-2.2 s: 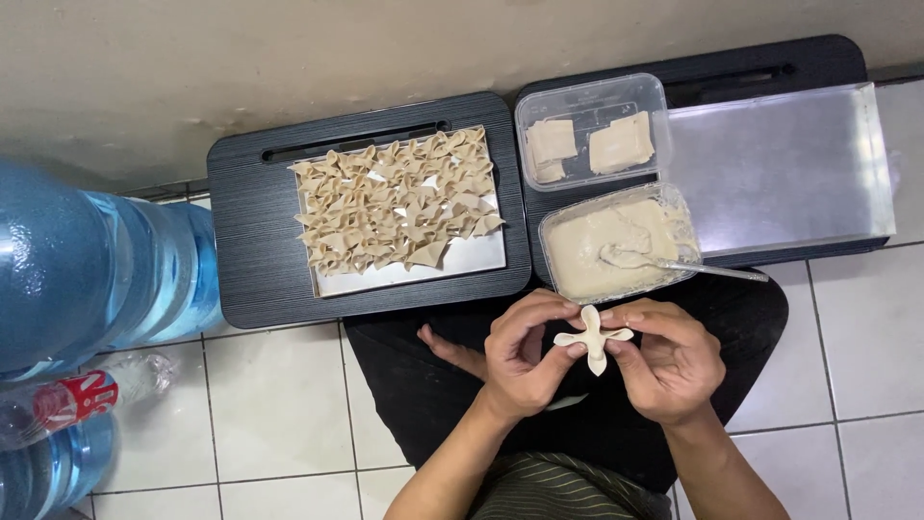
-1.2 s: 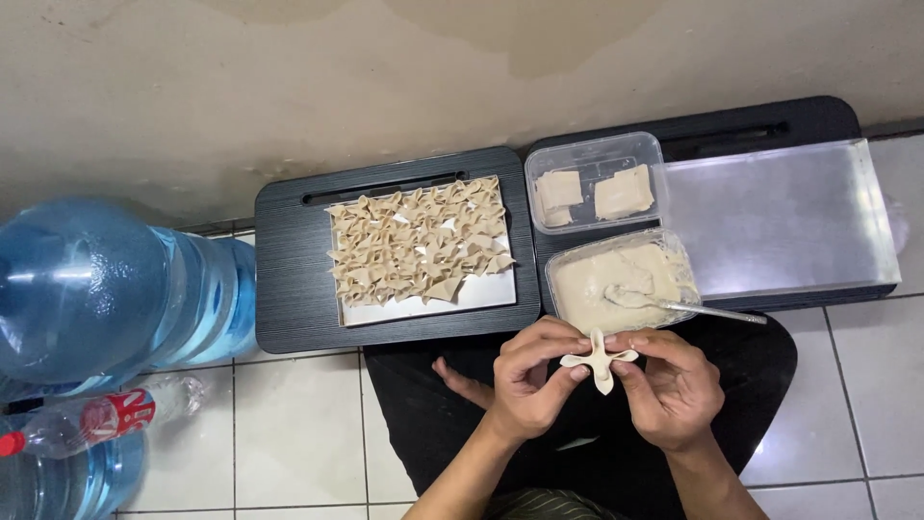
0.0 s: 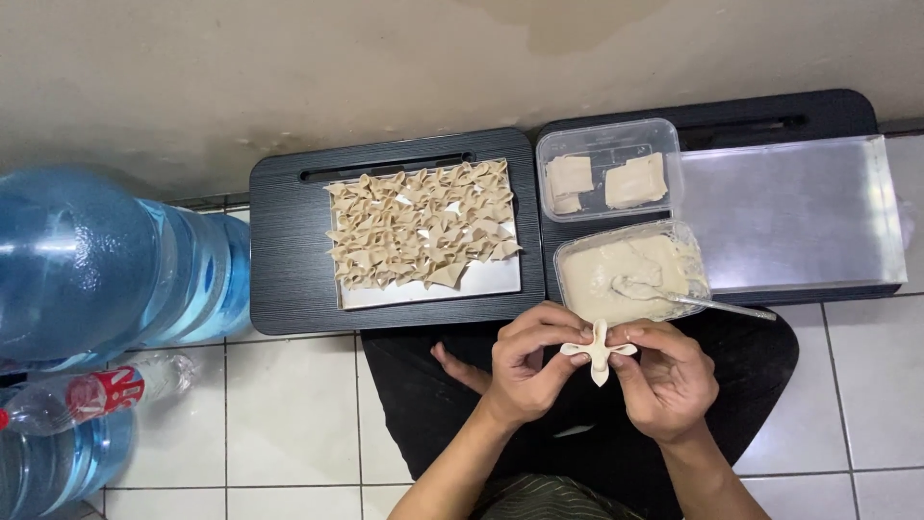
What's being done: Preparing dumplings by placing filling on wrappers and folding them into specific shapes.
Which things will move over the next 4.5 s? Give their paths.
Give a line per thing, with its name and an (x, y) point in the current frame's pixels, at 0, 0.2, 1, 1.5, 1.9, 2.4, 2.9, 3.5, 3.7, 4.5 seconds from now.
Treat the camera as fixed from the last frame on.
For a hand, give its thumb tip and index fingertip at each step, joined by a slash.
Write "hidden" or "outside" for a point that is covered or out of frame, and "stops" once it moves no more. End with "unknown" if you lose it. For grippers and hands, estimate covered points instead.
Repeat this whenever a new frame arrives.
four-pointed folded dumpling: (598, 351) (596, 352) (584, 346) (585, 358) (586, 357) (589, 358) (587, 355) (515, 349) (434, 346) (400, 345)
left hand: (587, 356)/(589, 342) (587, 359)/(587, 343) (572, 351)/(577, 338) (576, 361)/(580, 346) (575, 363)/(579, 348) (577, 363)/(583, 347) (576, 361)/(581, 344) (504, 349)/(512, 343) (426, 349)/(434, 342) (391, 347)/(399, 339)
right hand: (610, 354)/(636, 336) (609, 356)/(631, 337) (594, 358)/(617, 336) (597, 363)/(624, 340) (599, 362)/(626, 342) (601, 362)/(627, 343) (597, 359)/(622, 338) (583, 308)/(588, 299) (491, 308)/(487, 302) (460, 261)/(462, 261)

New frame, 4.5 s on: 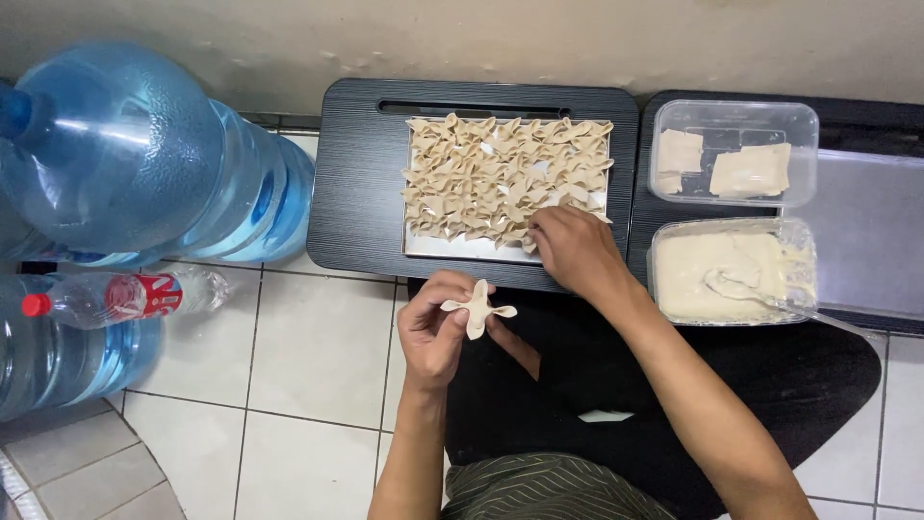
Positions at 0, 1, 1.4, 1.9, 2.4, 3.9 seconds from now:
four-pointed folded dumpling: (478, 309) (541, 294) (542, 291) (537, 291) (538, 293) (552, 260)
left hand: (469, 309)/(476, 302) (534, 292)/(538, 281) (535, 291)/(535, 276) (529, 286)/(531, 277) (535, 290)/(539, 283) (513, 247)/(522, 232)
right hand: (533, 231)/(535, 232) (565, 272)/(546, 267) (567, 285)/(550, 277) (557, 311)/(568, 281) (555, 305)/(575, 278) (576, 258)/(569, 253)

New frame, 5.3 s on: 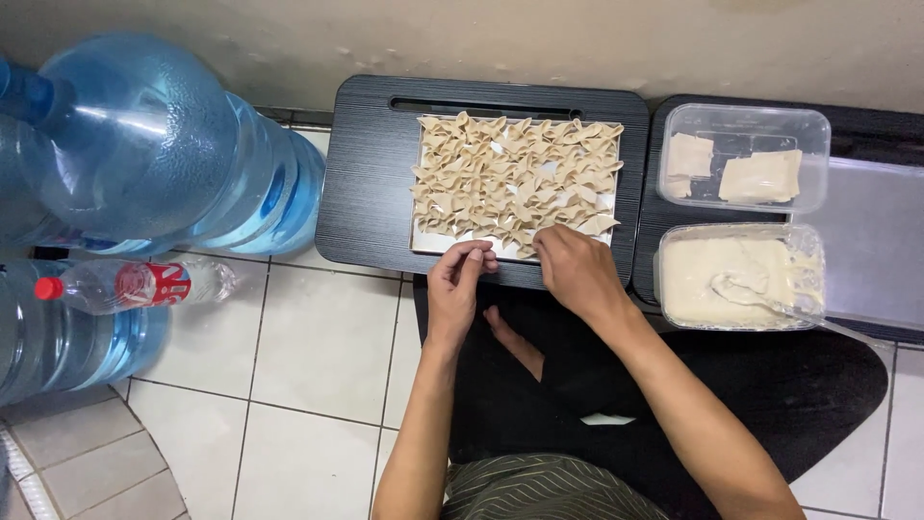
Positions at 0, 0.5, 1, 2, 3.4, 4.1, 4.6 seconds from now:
four-pointed folded dumpling: (527, 243) (554, 274) (567, 289) (570, 312) (563, 316) (540, 243) (537, 234)
left hand: (478, 250)/(492, 245) (545, 293)/(544, 265) (560, 297)/(557, 275) (570, 313)/(567, 306) (555, 317)/(557, 313) (478, 260)/(485, 249) (488, 263)/(496, 252)
right hand: (539, 241)/(540, 247) (579, 270)/(574, 267) (595, 289)/(583, 275) (584, 313)/(585, 305) (582, 302)/(571, 282) (557, 243)/(549, 241) (557, 236)/(556, 233)

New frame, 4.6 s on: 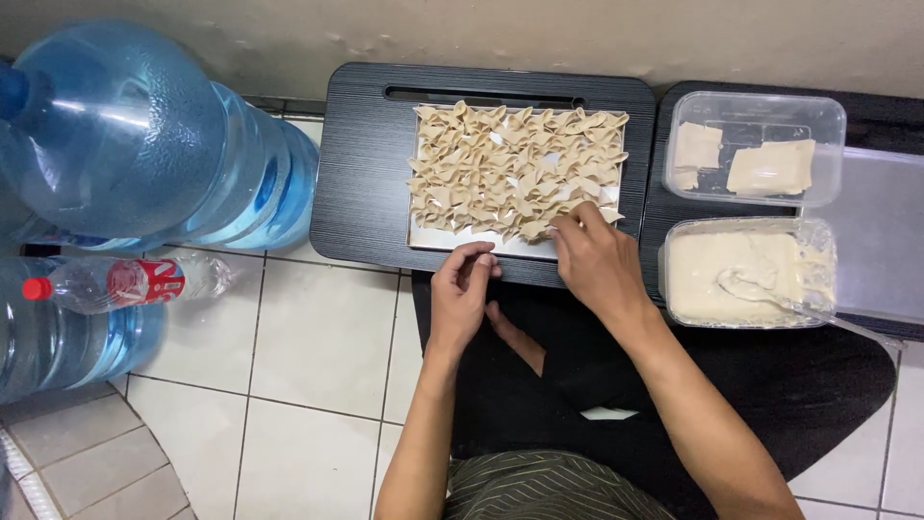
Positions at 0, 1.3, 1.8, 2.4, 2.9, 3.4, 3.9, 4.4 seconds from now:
clear plastic container lid: (754, 147) (754, 147) (754, 147) (754, 147) (754, 147) (754, 147) (747, 137) (732, 138)
left hand: (486, 259)/(494, 248) (518, 250)/(527, 234) (512, 252)/(528, 233) (499, 283)/(515, 273) (558, 301)/(574, 291) (635, 290)/(651, 279) (679, 163)/(670, 124) (730, 90)/(689, 86)
right hand: (556, 231)/(555, 228) (551, 231)/(545, 232) (552, 233)/(549, 226) (603, 272)/(602, 265) (758, 296)/(757, 280) (819, 202)/(849, 148) (814, 167)/(825, 138) (807, 102)/(806, 118)

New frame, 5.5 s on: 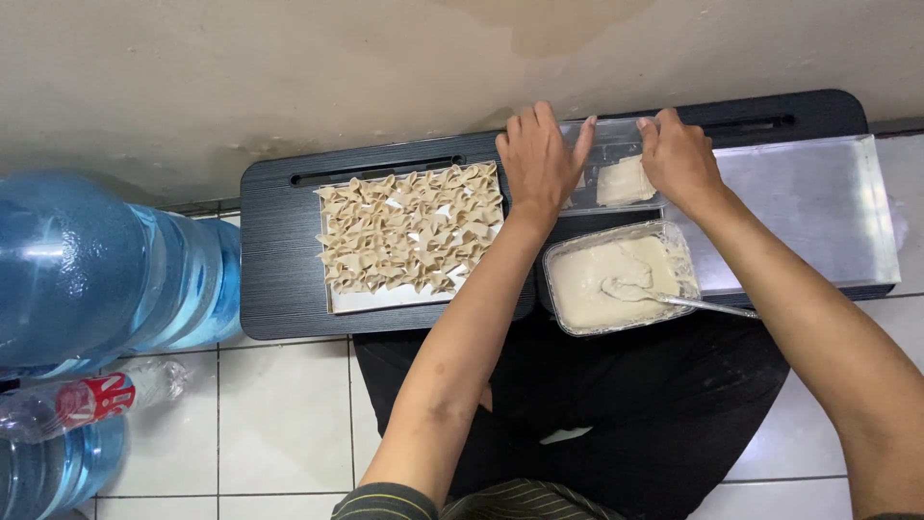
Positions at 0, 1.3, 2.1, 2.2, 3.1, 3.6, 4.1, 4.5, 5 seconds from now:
clear plastic container lid: (596, 162) (601, 164) (604, 162) (605, 163) (615, 140) (658, 113) (671, 123) (575, 146) (511, 163)
left hand: (595, 124)/(551, 127) (553, 181)/(533, 168) (563, 176)/(562, 133) (564, 173)/(565, 129) (600, 149)/(595, 135) (680, 123)/(649, 92) (673, 125)/(660, 83) (496, 159)/(499, 124) (423, 202)/(425, 166)
right hand: (646, 124)/(656, 134) (661, 121)/(662, 134) (660, 127)/(652, 135) (659, 127)/(651, 130) (656, 118)/(657, 138) (676, 116)/(661, 124) (702, 92)/(681, 122) (672, 98)/(669, 105) (578, 200)/(577, 176)

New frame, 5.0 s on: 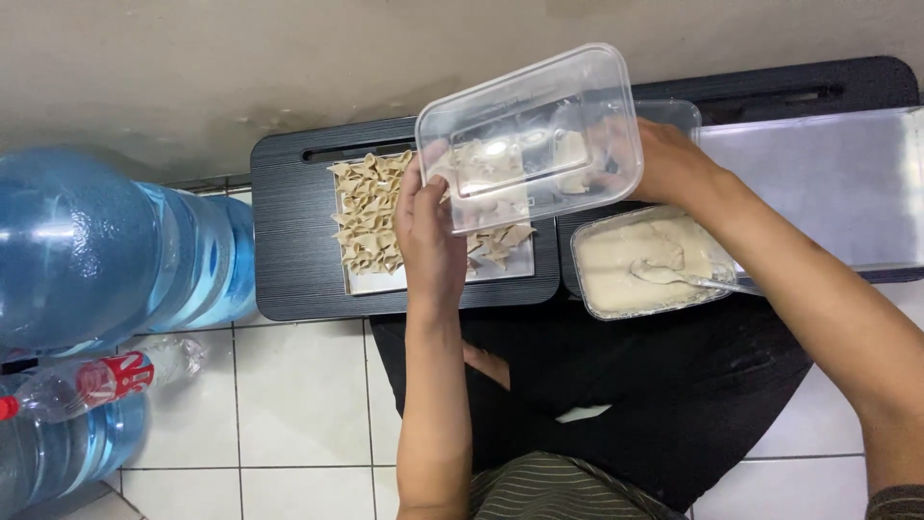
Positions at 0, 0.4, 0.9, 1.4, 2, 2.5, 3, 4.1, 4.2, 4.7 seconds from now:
clear plastic container lid: (528, 139) (525, 138) (529, 141) (534, 141) (599, 140) (614, 141) (620, 146) (624, 153) (621, 155) (618, 160)
square dumpling wrapper: hidden hidden hidden hidden (726, 68) (625, 166) (640, 176) stops
left hand: (436, 179)/(437, 141) (435, 181)/(435, 144) (437, 181)/(442, 145) (444, 180)/(446, 144) (544, 154)/(533, 121) (560, 156)/(539, 109) (546, 146)/(549, 143) (551, 156)/(549, 144) (555, 160)/(558, 104) (591, 134)/(581, 106)
right hand: (595, 179)/(595, 153) (578, 182)/(590, 158) (586, 176)/(592, 163) (594, 152)/(601, 153) (749, 75)/(749, 72) (639, 172)/(646, 141) (696, 134)/(693, 108) (699, 126)/(695, 111) (693, 126)/(687, 112) (684, 124)/(655, 103)

